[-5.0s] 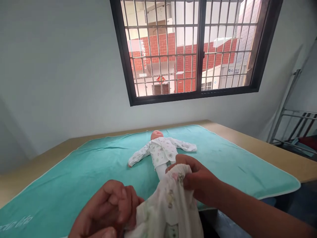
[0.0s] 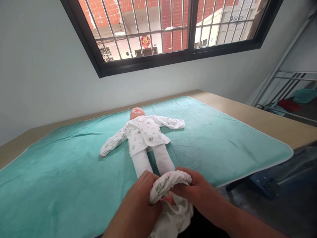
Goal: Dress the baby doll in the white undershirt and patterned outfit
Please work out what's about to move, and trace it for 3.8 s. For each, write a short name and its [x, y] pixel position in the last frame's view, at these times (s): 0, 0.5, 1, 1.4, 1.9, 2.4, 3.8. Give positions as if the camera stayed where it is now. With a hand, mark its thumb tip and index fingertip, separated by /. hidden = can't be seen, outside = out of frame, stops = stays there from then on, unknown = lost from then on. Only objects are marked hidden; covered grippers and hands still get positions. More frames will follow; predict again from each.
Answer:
white patterned baby pants: [169, 202] [176, 204] [167, 188] [160, 182] [145, 180] [149, 179] [146, 170]
left hand: [157, 198]/[163, 194] [173, 200]/[175, 186] [176, 188]/[171, 171] [164, 168]/[166, 163] [131, 165]/[135, 163] [138, 149]/[139, 154] [138, 162]/[142, 147]
right hand: [171, 187]/[173, 189] [180, 191]/[183, 190] [184, 169]/[180, 165] [179, 158]/[177, 158] [179, 158]/[177, 157] [146, 167]/[146, 161] [139, 147]/[130, 147]

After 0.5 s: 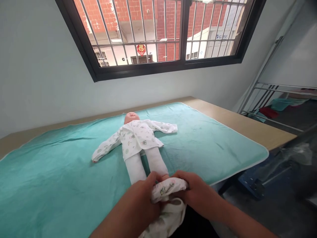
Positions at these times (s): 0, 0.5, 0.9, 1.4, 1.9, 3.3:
white patterned baby pants: [167, 205] [159, 189] [153, 184] [138, 184] [142, 182] [140, 173]
baby doll: [139, 143] [138, 141] [137, 140] [134, 138] stops
left hand: [165, 201]/[167, 187] [167, 187]/[163, 172] [156, 170]/[158, 165] [124, 167]/[128, 166] [131, 152]/[132, 157] [132, 165]/[135, 150]
right hand: [171, 191]/[174, 191] [175, 170]/[171, 166] [171, 160]/[169, 160] [171, 160]/[170, 160] [139, 169]/[139, 164] [133, 150]/[124, 151]

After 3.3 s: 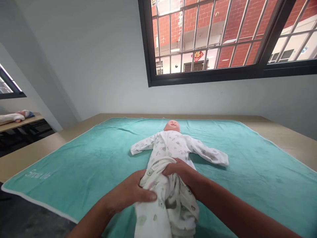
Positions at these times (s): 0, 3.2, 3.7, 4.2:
white patterned baby pants: [163, 202] [138, 206] [154, 188] [154, 188]
left hand: [159, 194]/[166, 172] [125, 188]/[136, 184] [152, 160]/[150, 164] [141, 144]/[141, 147]
right hand: [164, 172]/[155, 166] [151, 222]/[151, 202] [165, 164]/[171, 167] [200, 150]/[200, 151]

